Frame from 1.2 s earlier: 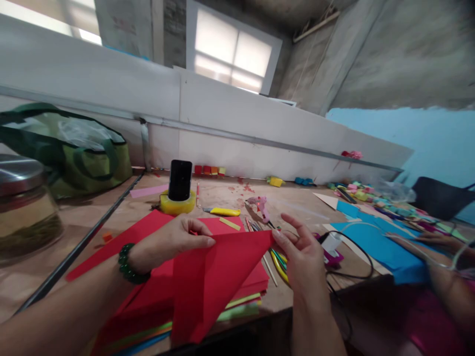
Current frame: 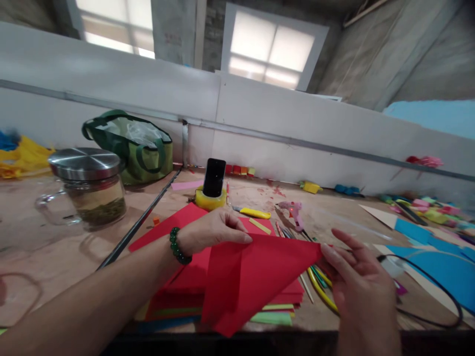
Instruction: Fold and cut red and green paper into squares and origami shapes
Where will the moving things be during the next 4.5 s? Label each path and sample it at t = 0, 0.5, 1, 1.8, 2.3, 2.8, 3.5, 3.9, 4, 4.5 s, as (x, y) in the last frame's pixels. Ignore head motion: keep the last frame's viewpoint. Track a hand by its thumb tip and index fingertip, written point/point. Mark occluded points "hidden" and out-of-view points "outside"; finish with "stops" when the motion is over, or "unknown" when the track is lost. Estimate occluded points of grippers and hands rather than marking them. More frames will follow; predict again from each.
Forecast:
red paper sheet: (248, 274) (234, 282) (224, 272) (220, 277) (220, 278) (220, 282) (226, 269) (228, 265) (228, 265) (219, 265)
left hand: (254, 241)/(245, 245) (246, 239)/(239, 242) (230, 243)/(228, 245) (235, 250)/(247, 258) (254, 255)/(263, 259) (251, 264)/(262, 268) (242, 308)/(242, 299) (234, 318)/(242, 303) (231, 321)/(241, 304) (208, 351)/(231, 325)
right hand: (322, 244)/(332, 229) (300, 238)/(308, 226) (272, 243)/(275, 235) (272, 246)/(275, 252) (272, 247)/(274, 251) (272, 246)/(274, 251) (273, 246)/(274, 249) (273, 247)/(274, 250) (273, 247)/(274, 250) (240, 261)/(244, 241)

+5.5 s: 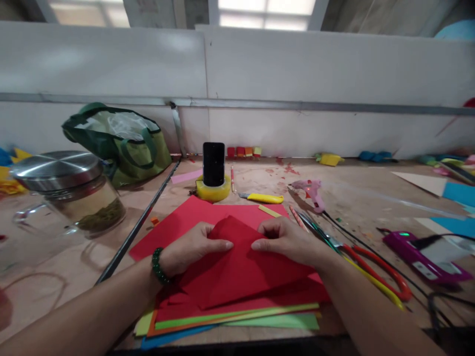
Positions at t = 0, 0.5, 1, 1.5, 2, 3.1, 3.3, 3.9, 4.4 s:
red paper sheet: (236, 263) (240, 254) (240, 255) (228, 254) (240, 256) (235, 250) (233, 247) (244, 254) (239, 252)
left hand: (237, 243)/(238, 241) (227, 269)/(237, 253) (226, 298)/(217, 258) (230, 305)/(218, 261) (227, 303)/(217, 256) (224, 298)/(214, 261) (223, 296)/(215, 263) (222, 296)/(212, 259) (226, 301)/(216, 259)
right hand: (250, 245)/(267, 247) (253, 232)/(266, 237) (255, 230)/(258, 227) (230, 270)/(233, 270) (296, 283)/(288, 284) (228, 273)/(220, 268) (228, 274)/(223, 270) (312, 286)/(291, 278) (277, 245)/(276, 233)

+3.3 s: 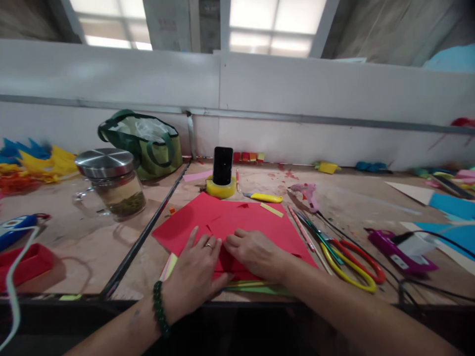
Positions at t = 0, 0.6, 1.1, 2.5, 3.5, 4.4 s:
red paper sheet: (239, 233) (248, 240) (244, 238) (245, 249) (240, 243) (239, 243)
left hand: (230, 270)/(224, 245) (230, 270)/(222, 242) (233, 272)/(224, 242) (228, 243)/(218, 251) (224, 237)/(208, 245) (222, 235)/(208, 245)
right hand: (234, 254)/(230, 252) (304, 268)/(286, 262) (276, 234)/(275, 226) (263, 246)/(269, 256) (257, 242)/(270, 251) (258, 240)/(270, 249)

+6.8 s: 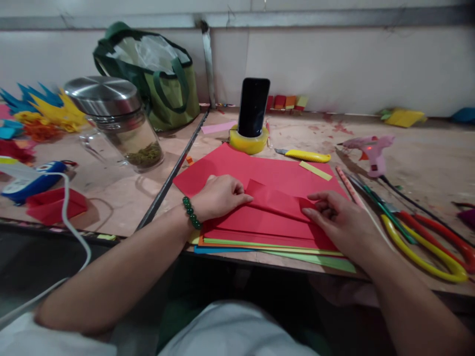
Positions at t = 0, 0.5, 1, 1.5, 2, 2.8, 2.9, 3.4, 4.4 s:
left hand: (254, 197)/(238, 203) (253, 198)/(236, 205) (252, 199)/(236, 205) (251, 199)/(237, 199) (260, 215)/(273, 210) (275, 255)/(270, 213) (276, 258)/(271, 211) (268, 256)/(266, 211) (263, 258)/(257, 214)
right hand: (303, 206)/(307, 199) (302, 206)/(307, 195) (304, 208)/(306, 196) (305, 208)/(305, 197) (305, 208)/(304, 197) (277, 223)/(277, 225) (278, 223)/(278, 224) (334, 239)/(312, 234) (319, 239)/(300, 234)

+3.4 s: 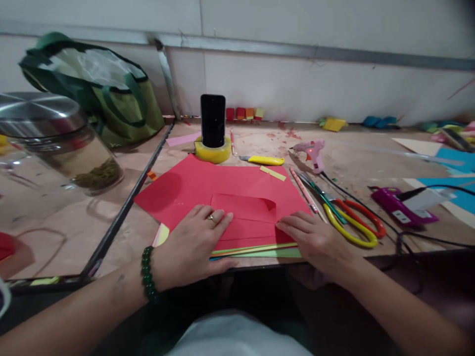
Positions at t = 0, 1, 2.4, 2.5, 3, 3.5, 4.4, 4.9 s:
red paper sheet: (243, 210) (241, 210) (255, 212) (255, 211) (250, 215) (254, 214) (269, 227) (265, 229)
green craft knife: (323, 199) (323, 199) (323, 199) (323, 199) (323, 199) (322, 191) (328, 253) (327, 261)
left hand: (235, 259)/(232, 216) (233, 261)/(223, 220) (262, 221)/(259, 195) (266, 219)/(261, 196) (252, 232)/(250, 216) (250, 219)/(249, 199) (277, 222)/(265, 225) (265, 228)/(279, 213)
right hand: (287, 231)/(272, 229) (277, 233)/(263, 231) (335, 199)/(334, 203) (330, 200)/(335, 206) (271, 234)/(258, 230) (330, 202)/(335, 208) (350, 268)/(335, 254) (347, 273)/(332, 261)

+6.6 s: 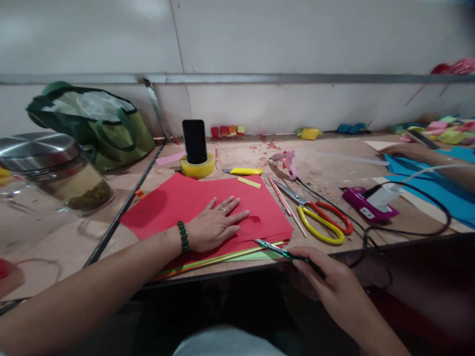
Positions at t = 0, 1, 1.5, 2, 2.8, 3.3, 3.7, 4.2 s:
green craft knife: (284, 253) (283, 253) (274, 253) (265, 254) (293, 233) (261, 252) (256, 250) (248, 250)
right hand: (297, 262)/(287, 255) (298, 259)/(287, 252) (293, 261)/(282, 256) (290, 262)/(280, 259) (311, 248)/(305, 239) (278, 258)/(269, 253) (273, 255)/(264, 251) (270, 255)/(261, 253)

